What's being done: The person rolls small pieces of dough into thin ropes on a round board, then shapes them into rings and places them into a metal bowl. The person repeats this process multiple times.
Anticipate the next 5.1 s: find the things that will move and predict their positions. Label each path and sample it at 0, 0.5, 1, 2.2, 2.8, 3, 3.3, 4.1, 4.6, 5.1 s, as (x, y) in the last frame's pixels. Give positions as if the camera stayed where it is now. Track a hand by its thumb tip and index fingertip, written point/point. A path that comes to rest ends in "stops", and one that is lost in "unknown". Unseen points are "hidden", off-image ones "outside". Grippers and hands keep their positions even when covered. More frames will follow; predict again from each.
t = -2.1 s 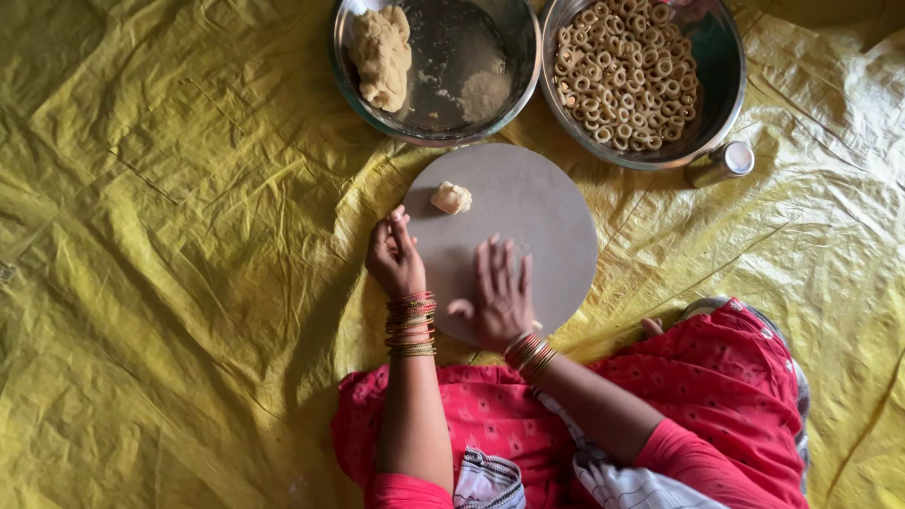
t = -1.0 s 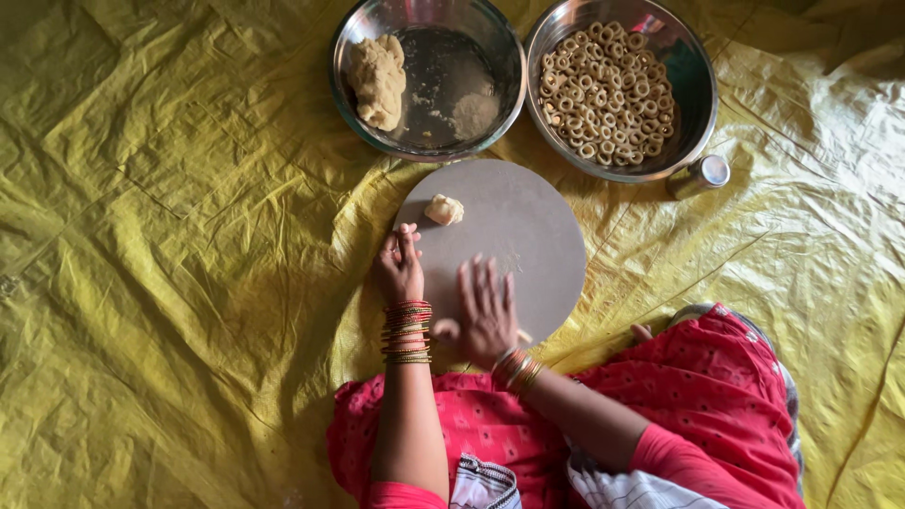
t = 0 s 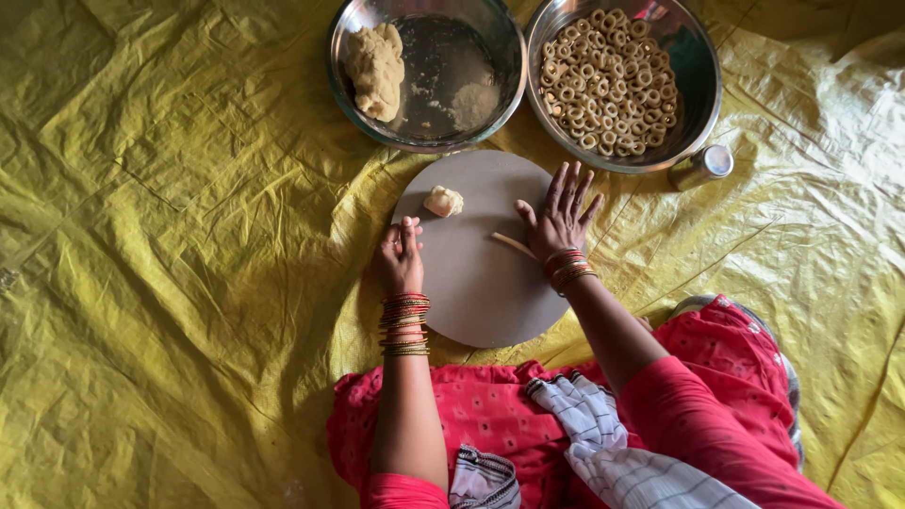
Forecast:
thin dough rope: (526, 250) (511, 276) (494, 303) (493, 299) (504, 305) (493, 327) (493, 281) (490, 283) (490, 278) (490, 295)
right hand: (511, 207)/(563, 169) (475, 268)/(526, 220) (454, 319)/(495, 262) (451, 255)/(497, 206) (440, 274)/(477, 219) (422, 322)/(451, 260) (461, 223)/(500, 175) (455, 248)/(494, 195) (458, 234)/(496, 181) (469, 314)/(505, 252)

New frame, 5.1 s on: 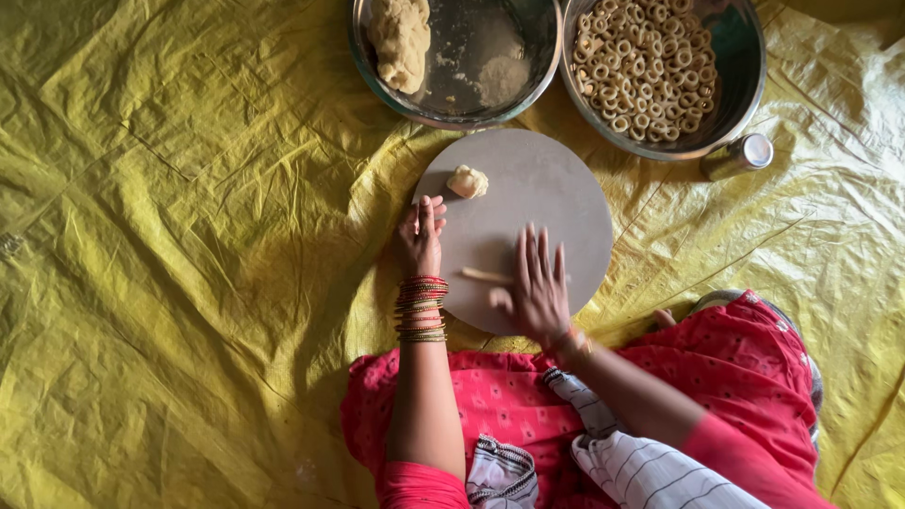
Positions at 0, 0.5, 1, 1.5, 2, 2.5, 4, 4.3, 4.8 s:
thin dough rope: (509, 279) (516, 227) (513, 290) (524, 250) (532, 245) (527, 291) (533, 256) (534, 268) (534, 265)
right hand: (487, 297)/(526, 234) (503, 183)/(553, 137) (506, 312)/(541, 246) (525, 232)/(570, 179) (541, 221)/(587, 175) (524, 303)/(564, 246) (490, 310)/(531, 250) (477, 340)/(508, 268) (445, 297)/(473, 240)

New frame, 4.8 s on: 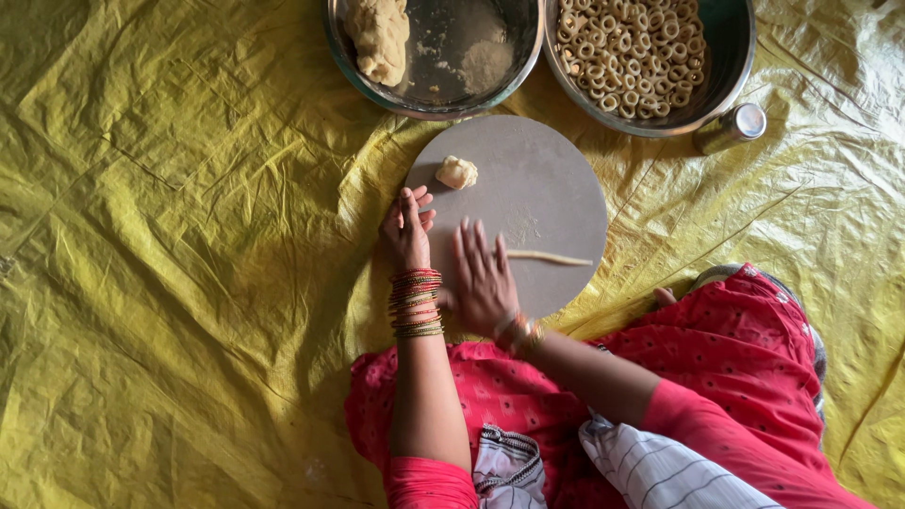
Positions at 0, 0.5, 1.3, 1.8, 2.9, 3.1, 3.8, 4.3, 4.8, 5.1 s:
thin dough rope: (522, 254) (522, 251) (512, 272) (517, 269) (526, 252) (520, 277) (527, 259) (531, 270) (531, 271) (537, 240)
right hand: (435, 292)/(459, 233) (435, 286)/(457, 227) (445, 339)/(464, 265) (444, 319)/(475, 249) (473, 283)/(510, 222) (472, 332)/(503, 263) (488, 297)/(524, 236) (496, 324)/(529, 259) (500, 328)/(533, 263) (511, 259)/(551, 202)

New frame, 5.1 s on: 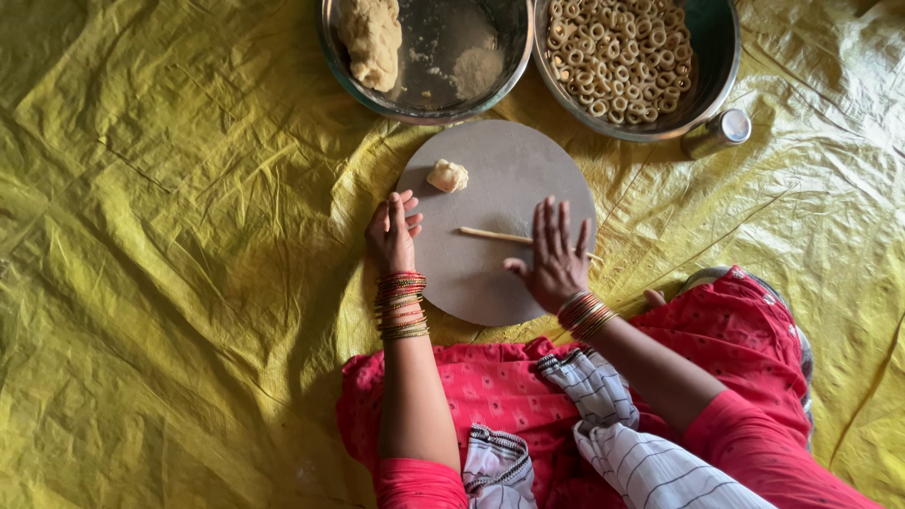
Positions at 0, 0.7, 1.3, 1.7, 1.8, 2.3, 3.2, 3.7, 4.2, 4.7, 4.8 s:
thin dough rope: (529, 242) (527, 234) (521, 265) (516, 256) (511, 257) (540, 315) (696, 350) (709, 391) (717, 401) (684, 387) (678, 386)
left hand: (392, 195)/(408, 194) (395, 195)/(406, 193) (466, 258)/(456, 242) (451, 256)/(443, 252) (454, 266)/(446, 261) (537, 322)/(538, 307) (697, 384)/(680, 350) (728, 390)/(737, 368) (725, 400)/(771, 390) (663, 386)/(726, 366) (651, 381)/(714, 360)
right hand: (504, 260)/(543, 204) (494, 261)/(534, 204) (529, 323)/(550, 261) (561, 319)/(562, 283) (557, 308)/(557, 272) (537, 336)/(526, 310) (702, 354)/(682, 330) (699, 360)/(678, 349) (697, 360)/(678, 358) (665, 351)/(644, 351) (657, 352)/(633, 353)

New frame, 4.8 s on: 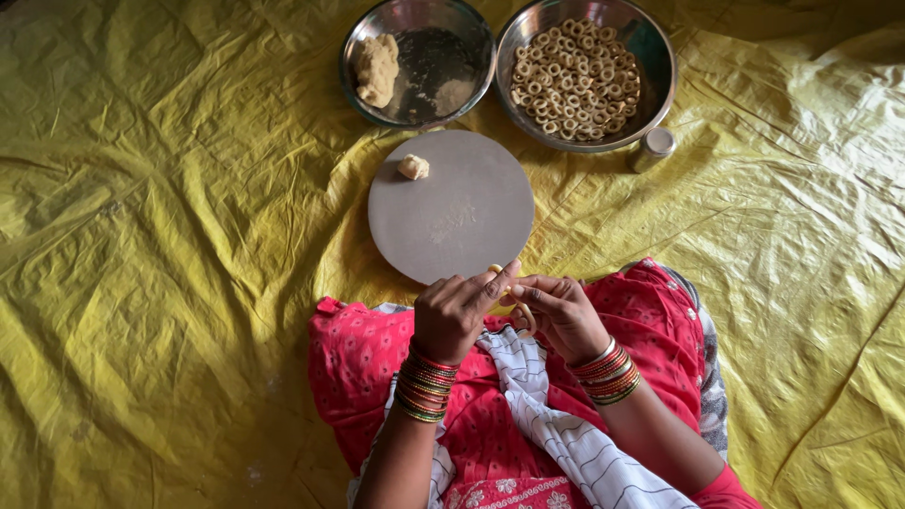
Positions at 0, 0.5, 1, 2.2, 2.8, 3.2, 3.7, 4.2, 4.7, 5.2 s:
small dough ring: hidden (475, 269) (490, 277) (499, 290) (504, 287) (499, 292) (490, 295) (483, 297) (553, 150) hidden
left hand: (489, 289)/(513, 258) (467, 277)/(459, 241) (497, 285)/(481, 248) (482, 282)/(493, 264) (475, 277)/(485, 253) (474, 283)/(483, 271) (488, 301)/(482, 275) (473, 297)/(475, 277) (441, 288)/(450, 284) (512, 320)/(500, 284)
right hand: (522, 288)/(507, 291) (521, 286)/(506, 284) (523, 269)/(509, 268) (526, 266)/(516, 266) (499, 301)/(489, 275) (503, 292)/(496, 284) (504, 292)/(496, 292) (499, 293)/(492, 293) (562, 149)/(563, 147) (534, 249)/(509, 235)

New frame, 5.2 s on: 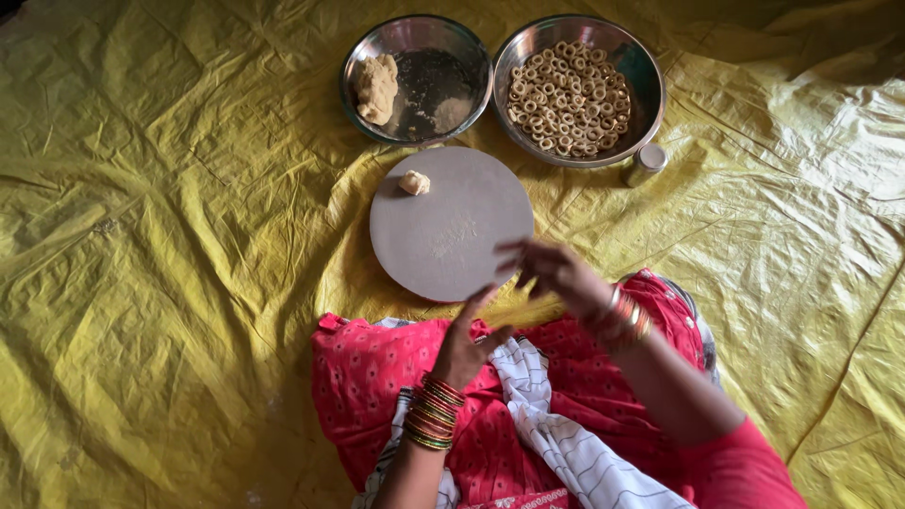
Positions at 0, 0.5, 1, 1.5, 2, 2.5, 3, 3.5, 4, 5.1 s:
thin dough rope: (520, 303) (535, 305) (513, 295) (487, 295) (483, 298) (486, 301) (497, 307) (525, 306) (516, 308) hidden
left hand: (509, 330)/(497, 294) (507, 327)/(518, 323) (478, 305)/(484, 292) (471, 302)/(468, 275) (475, 298)/(467, 278) (484, 301)/(476, 272) (474, 307)/(493, 280) (472, 303)/(451, 268) (476, 307)/(462, 276) (465, 304)/(466, 282)
right hand: (530, 260)/(505, 245) (557, 254)/(542, 229) (531, 270)/(517, 254) (498, 312)/(487, 304) (502, 309)/(490, 300) (504, 309)/(491, 309) (503, 308)/(495, 316) (518, 287)/(506, 291) (512, 282)/(498, 298) (498, 304)/(484, 300)

